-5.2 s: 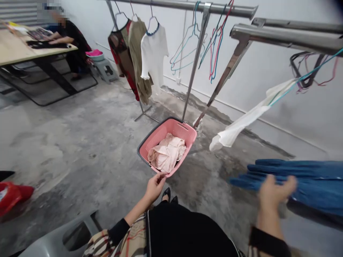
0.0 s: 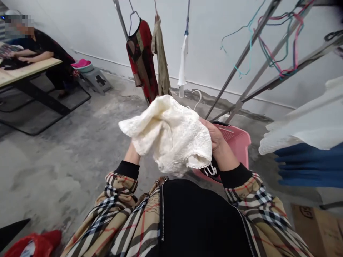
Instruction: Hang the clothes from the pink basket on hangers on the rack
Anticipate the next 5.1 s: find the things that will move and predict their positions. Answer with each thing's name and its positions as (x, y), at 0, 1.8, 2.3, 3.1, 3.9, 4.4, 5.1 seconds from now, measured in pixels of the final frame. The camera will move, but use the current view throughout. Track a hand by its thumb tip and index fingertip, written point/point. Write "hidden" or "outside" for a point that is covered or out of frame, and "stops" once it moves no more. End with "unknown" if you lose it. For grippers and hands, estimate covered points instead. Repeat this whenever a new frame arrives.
cream lace top: (170, 134) (153, 143) (168, 138) (147, 166) (157, 147) (158, 144) (155, 150)
white hanger: (197, 104) (188, 121) (172, 129) (177, 150) (171, 149) (174, 143) (173, 147)
left hand: (145, 124)/(149, 124) (132, 136)/(138, 139) (164, 138)/(161, 125) (148, 161)/(155, 161) (150, 129)/(152, 134) (152, 131)/(153, 130) (150, 132)/(147, 138)
right hand: (195, 118)/(187, 121) (183, 108)/(191, 113) (166, 115)/(169, 119) (190, 154)/(187, 154) (182, 156)/(180, 157) (180, 145)/(178, 149) (180, 151)/(178, 154)

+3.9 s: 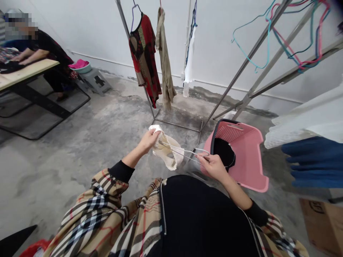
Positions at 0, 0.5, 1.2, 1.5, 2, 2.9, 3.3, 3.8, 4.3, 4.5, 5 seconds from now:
cream lace top: (167, 148) (168, 146) (165, 152) (168, 154) (166, 152) (169, 150) (170, 149) (170, 149) (171, 146) (172, 146) (174, 145)
white hanger: (185, 151) (188, 145) (187, 149) (187, 144) (188, 128) (163, 122) (164, 122) (159, 118) (159, 120) (160, 123) (163, 131)
left hand: (161, 131)/(162, 135) (163, 132)/(164, 131) (161, 134)/(158, 140) (174, 143)/(170, 144) (166, 132)/(167, 128) (146, 134)/(145, 132) (143, 134)/(142, 131) (139, 132)/(138, 130) (139, 133)/(139, 130) (141, 134)/(142, 131) (148, 137)/(151, 135)
right hand: (198, 158)/(194, 159) (196, 147)/(193, 151) (196, 153)/(192, 157) (192, 145)/(187, 149) (200, 140)/(203, 137) (207, 138)/(205, 135) (211, 136)/(211, 131) (214, 136)/(213, 129) (214, 133)/(211, 129) (215, 132)/(210, 128) (214, 128)/(208, 126)

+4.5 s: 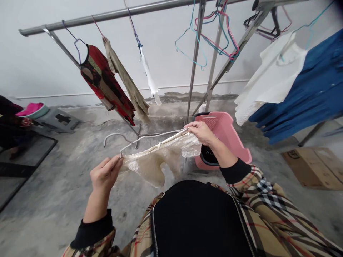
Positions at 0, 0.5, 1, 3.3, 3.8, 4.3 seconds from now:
cream lace top: (160, 157) (162, 156) (164, 154) (175, 81) stops
white hanger: (138, 141) (144, 148) (145, 134) (173, 27) stops
turquoise hanger: (191, 43) (191, 43) (191, 43) (191, 43) (189, 39) (196, 38)
left hand: (121, 160)/(122, 157) (130, 160)/(132, 156) (130, 147)/(130, 144) unknown
right hand: (189, 130)/(185, 129) (187, 127)/(182, 127) (189, 137)/(188, 138) (190, 58)/(198, 54) (181, 59)/(182, 58) (206, 55)/(203, 62)

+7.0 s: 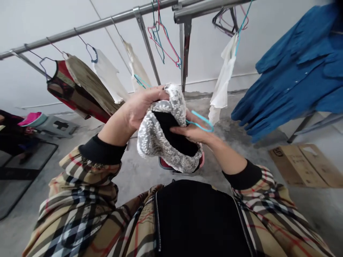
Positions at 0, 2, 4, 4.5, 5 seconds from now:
turquoise hanger: (180, 118) (214, 157) (165, 106) (159, 100) (157, 117)
black top with white lace collar: (170, 132) (173, 147) (164, 139) (161, 136) (165, 140)
right hand: (171, 129)/(172, 117) (211, 159)/(208, 164) (211, 133)/(207, 129) (211, 128)/(210, 124) (211, 124)/(210, 121)

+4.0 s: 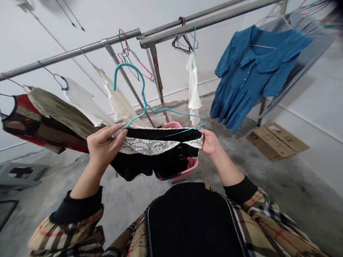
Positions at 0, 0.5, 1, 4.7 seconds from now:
turquoise hanger: (149, 118) (142, 115) (144, 131) (202, 62)
black top with white lace collar: (155, 150) (151, 148) (157, 151) (220, 86)
pink laundry basket: (176, 156) (176, 156) (176, 156) (173, 147)
left hand: (125, 132)/(125, 123) (118, 127)/(117, 120) (132, 136)/(132, 126) (157, 167)/(153, 168)
right hand: (196, 131)/(192, 129) (195, 127)/(193, 123) (194, 124)/(192, 121) unknown

